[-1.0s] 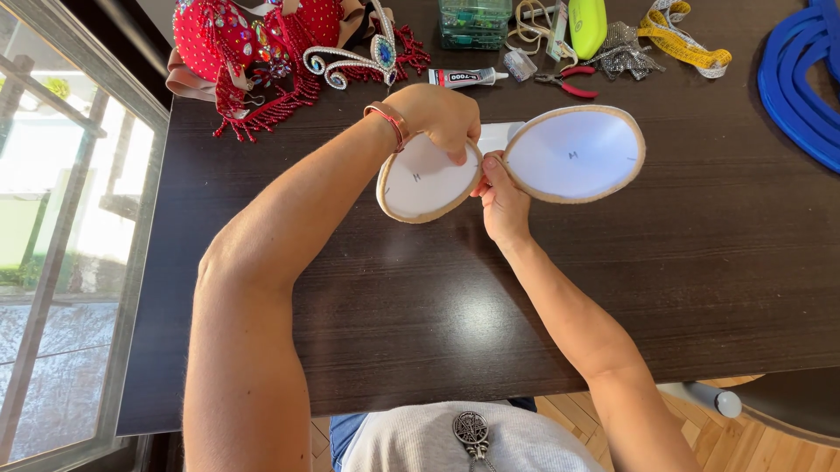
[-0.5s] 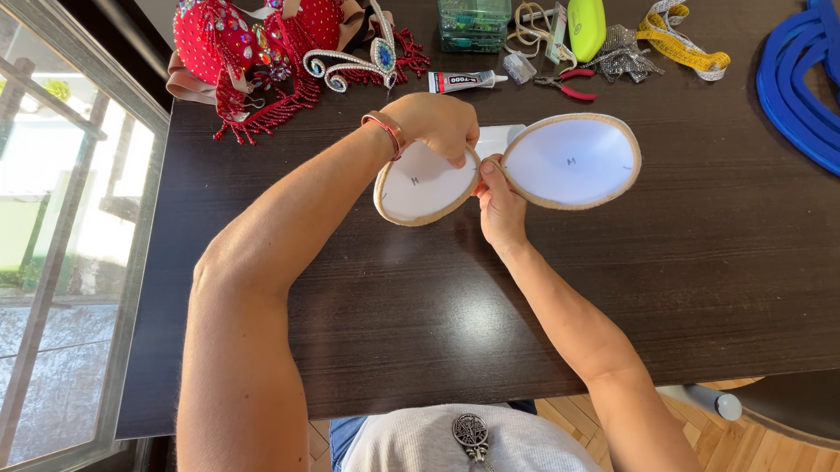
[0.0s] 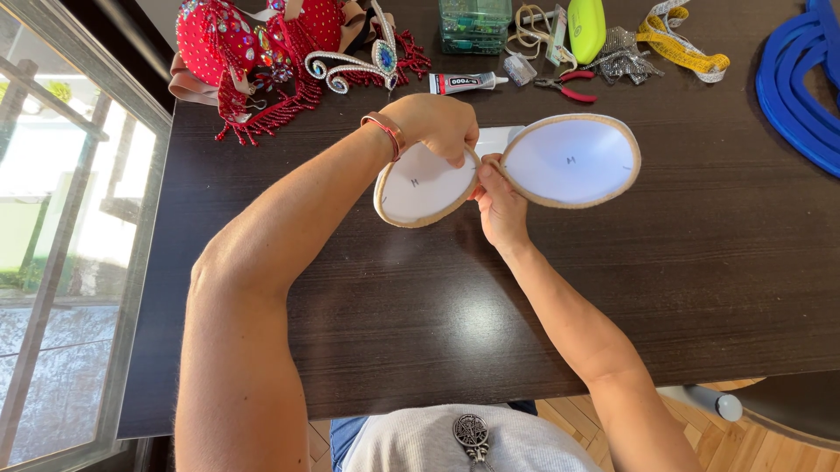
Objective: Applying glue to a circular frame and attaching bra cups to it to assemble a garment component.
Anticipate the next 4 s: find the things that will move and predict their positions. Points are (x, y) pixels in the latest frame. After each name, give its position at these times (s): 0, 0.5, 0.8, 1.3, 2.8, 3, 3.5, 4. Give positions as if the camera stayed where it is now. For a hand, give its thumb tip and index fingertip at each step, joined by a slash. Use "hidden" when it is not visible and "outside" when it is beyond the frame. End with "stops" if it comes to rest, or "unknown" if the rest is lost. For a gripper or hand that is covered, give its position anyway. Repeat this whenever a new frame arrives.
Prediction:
pair of joined white bra cups with beige rims: (507, 165) (505, 167) (504, 168) (503, 168) (533, 157) (537, 156) (536, 150) (524, 145)
left hand: (458, 170)/(464, 160) (456, 168)/(465, 158) (454, 167)/(465, 160) (456, 166)/(465, 159) (416, 160)/(439, 99) (391, 153)/(415, 85) (414, 139)/(415, 96) (408, 137)/(413, 117)
right hand: (483, 165)/(484, 163) (474, 173)/(487, 151) (474, 174)/(476, 152) (472, 174)/(475, 152) (517, 154)/(529, 132) (521, 151)/(534, 129) (518, 147)/(527, 129) (504, 147)/(514, 126)

